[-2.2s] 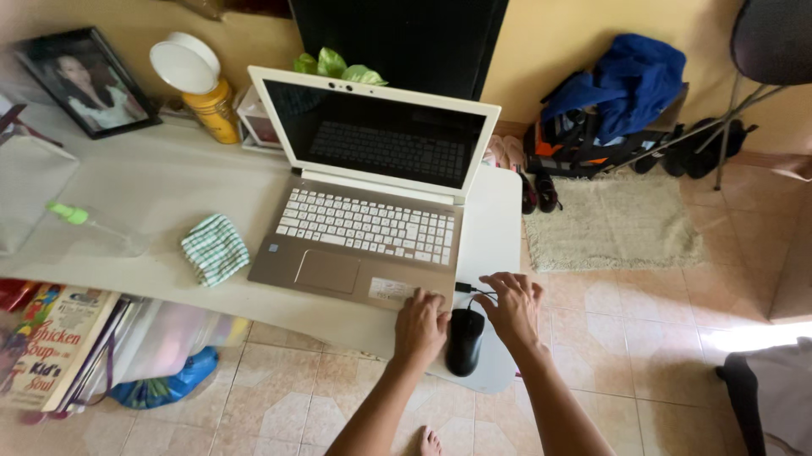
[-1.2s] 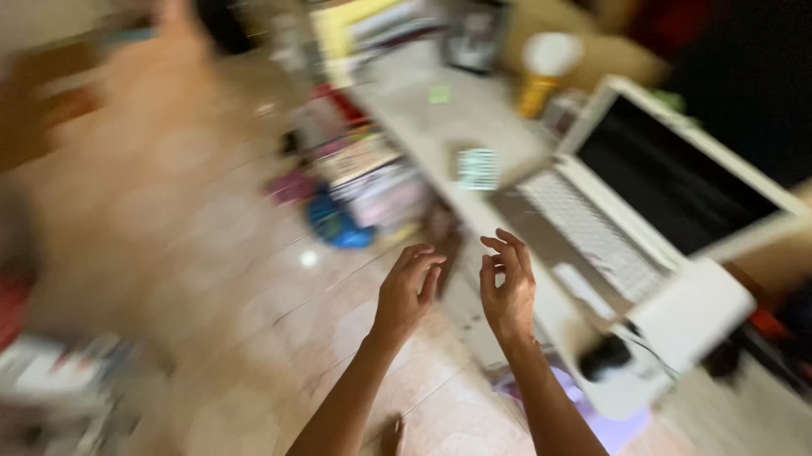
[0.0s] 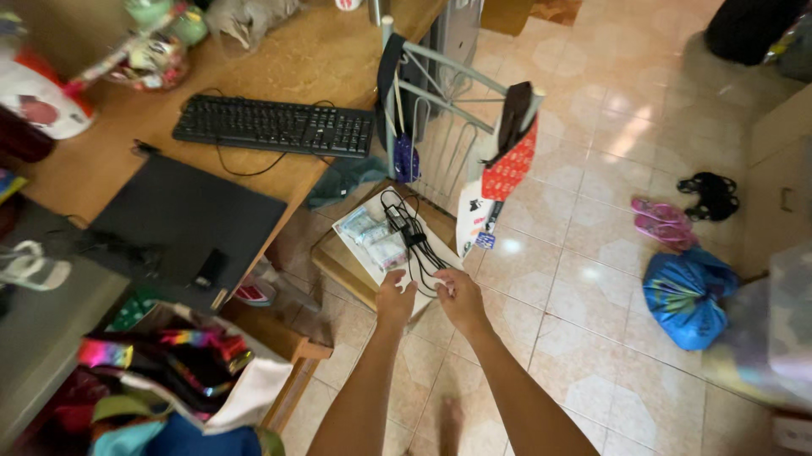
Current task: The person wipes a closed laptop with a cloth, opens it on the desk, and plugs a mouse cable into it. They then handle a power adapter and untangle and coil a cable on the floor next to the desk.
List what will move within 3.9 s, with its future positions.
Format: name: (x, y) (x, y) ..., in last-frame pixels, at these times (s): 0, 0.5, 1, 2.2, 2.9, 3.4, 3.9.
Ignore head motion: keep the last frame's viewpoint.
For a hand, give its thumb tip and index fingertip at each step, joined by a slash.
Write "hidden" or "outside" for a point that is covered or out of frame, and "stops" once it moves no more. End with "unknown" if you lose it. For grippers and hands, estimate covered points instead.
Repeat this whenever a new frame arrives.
black power adapter with cable: (403, 225) (398, 223) (393, 227) outside outside outside hidden
left hand: (414, 283)/(402, 272) (412, 263)/(397, 263) (411, 247)/(414, 242) outside outside outside outside
right hand: (440, 287)/(437, 276) (420, 259)/(424, 246) (418, 252)/(413, 249) outside outside outside outside

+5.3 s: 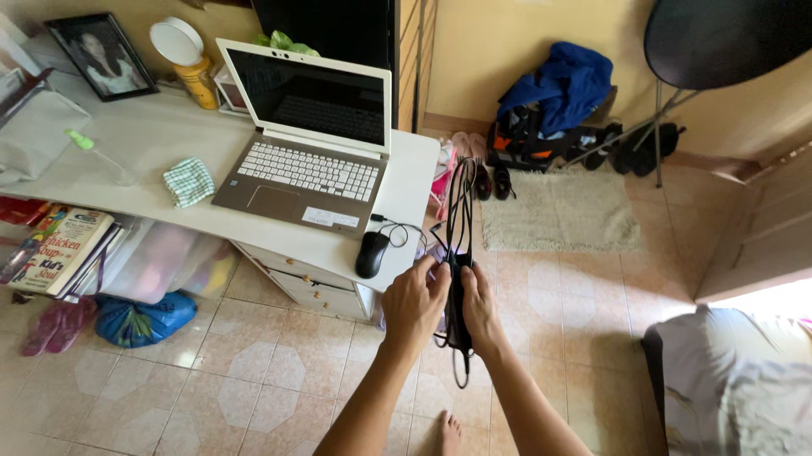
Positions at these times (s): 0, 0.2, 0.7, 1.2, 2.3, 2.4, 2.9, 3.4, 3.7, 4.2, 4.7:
black power adapter with cable: (458, 301) (466, 296) (474, 288) (472, 283) (487, 279) (485, 276) (457, 280) (442, 286) (444, 276) (458, 258) (514, 235)
left hand: (444, 265)/(439, 275) (447, 245)/(448, 253) (431, 240)/(436, 250) (433, 229)/(443, 236) (395, 255)/(397, 256) (415, 251)/(403, 250) (467, 277)/(458, 260) (454, 297)/(446, 259) (457, 280)/(435, 250) (440, 235)/(448, 244) (382, 222)/(388, 225)
right hand: (464, 268)/(451, 264) (460, 258)/(452, 260) (472, 243)/(458, 253) (450, 251)/(458, 218) (483, 245)/(466, 223) (482, 237)/(471, 217) (477, 233)/(476, 210) (488, 218)/(494, 213) (474, 233)/(474, 224) (455, 267)/(455, 240) (498, 253)/(503, 244)

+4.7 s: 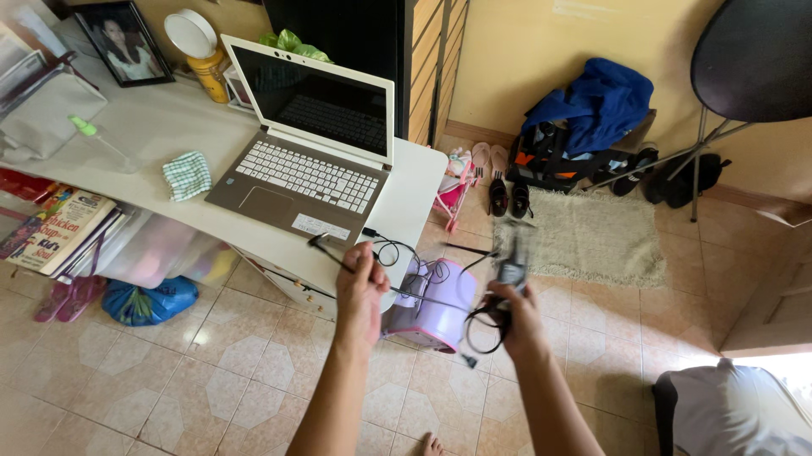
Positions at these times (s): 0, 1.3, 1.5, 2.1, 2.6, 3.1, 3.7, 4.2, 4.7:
black power adapter with cable: (510, 272) (542, 269) (510, 270) (556, 260) (507, 255) (507, 262) (474, 249) (454, 236) (432, 203)
left hand: (365, 249)/(372, 252) (544, 314)/(514, 254) (533, 311)/(503, 243) (555, 293)/(532, 245) (518, 279)/(499, 254) (517, 288)/(501, 260) (491, 266)/(483, 263) (474, 250)/(466, 227) (457, 205)/(448, 192)
right hand: (494, 288)/(502, 277) (547, 247)/(525, 250) (525, 248)/(504, 250) (439, 313)/(448, 268) (491, 280)/(470, 278) (491, 272)/(460, 269) (469, 275)/(460, 277) (484, 275)/(475, 262) (604, 251)/(607, 239)

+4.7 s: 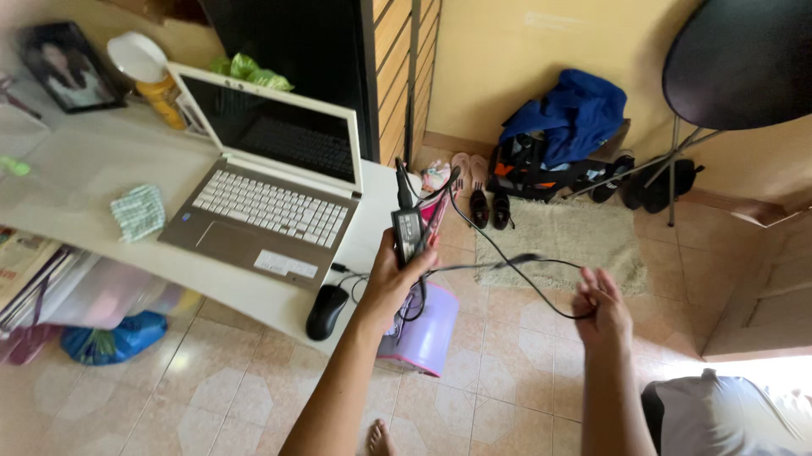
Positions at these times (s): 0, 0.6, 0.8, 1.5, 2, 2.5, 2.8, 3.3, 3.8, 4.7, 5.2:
black power adapter with cable: (409, 238) (428, 224) (453, 215) (461, 187) (510, 187) (601, 169) (686, 152) (555, 215) (552, 184) (574, 213) (566, 222)
left hand: (433, 250)/(424, 233) (445, 244)/(428, 200) (469, 241)/(460, 196) (475, 160)/(480, 165) (525, 194)/(519, 183) (484, 249)/(485, 244) (426, 227)/(424, 230) (551, 137)/(551, 147) (501, 211)/(503, 200) (497, 185)/(496, 184) (530, 140)/(539, 132)
right hand: (588, 279)/(591, 266) (535, 244)/(538, 231) (517, 222)/(523, 208) (541, 222)/(546, 212) (540, 165)/(518, 182) (615, 134)/(595, 136) (693, 125)/(687, 121) (525, 208)/(515, 190) (564, 123)/(552, 137) (547, 184)/(548, 180) (522, 211)/(520, 187)

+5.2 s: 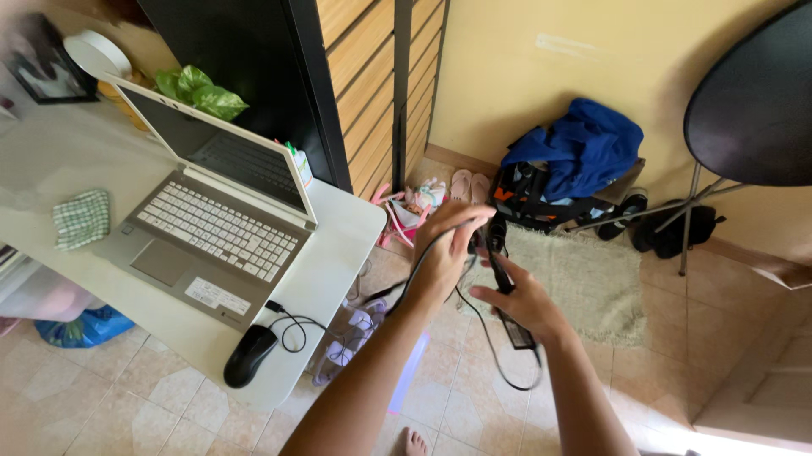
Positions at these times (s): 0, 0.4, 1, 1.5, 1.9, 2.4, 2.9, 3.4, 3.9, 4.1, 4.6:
black power adapter with cable: (514, 317) (548, 294) (526, 275) (535, 285) (667, 242) (494, 264) (467, 260) (486, 216) (449, 215) (442, 241) (435, 246)
left hand: (477, 219)/(487, 212) (442, 194)/(465, 201) (434, 265)/(411, 253) (485, 243)/(485, 246) (398, 258)/(399, 261) (419, 201)/(427, 206) (430, 228)/(430, 224) (419, 280)/(421, 307) (445, 221)/(448, 206) (444, 225)/(443, 218) (453, 281)/(462, 294)
right hand: (472, 288)/(479, 256) (533, 243)/(536, 226) (504, 246)/(495, 222) (510, 242)/(493, 248) (746, 180)/(710, 194) (468, 225)/(467, 224) (457, 202)/(451, 215) (494, 193)/(487, 199) (457, 203)/(438, 216) (458, 221)/(432, 246) (443, 211)/(429, 211)

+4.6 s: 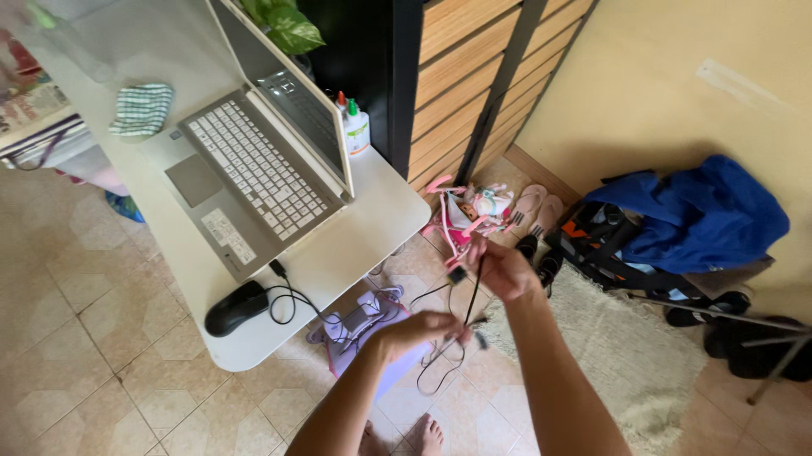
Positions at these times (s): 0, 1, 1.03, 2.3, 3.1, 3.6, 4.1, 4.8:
black power adapter with cable: (459, 275) (475, 254) (479, 252) (424, 257) (431, 239) (425, 220) (384, 220) (362, 226)
left hand: (459, 324)/(465, 340) (442, 273)/(458, 289) (442, 287)/(453, 300) (419, 221)/(443, 222) (392, 290)/(378, 275) (392, 268)/(402, 280) (373, 229)/(376, 235) (358, 218)/(357, 225)
right hand: (486, 238)/(471, 233) (494, 233)/(482, 232) (498, 230)/(487, 230) (438, 279)/(425, 259) (513, 162)/(506, 162) (515, 162)/(509, 168) (399, 202)/(391, 214) (366, 228)/(360, 219)

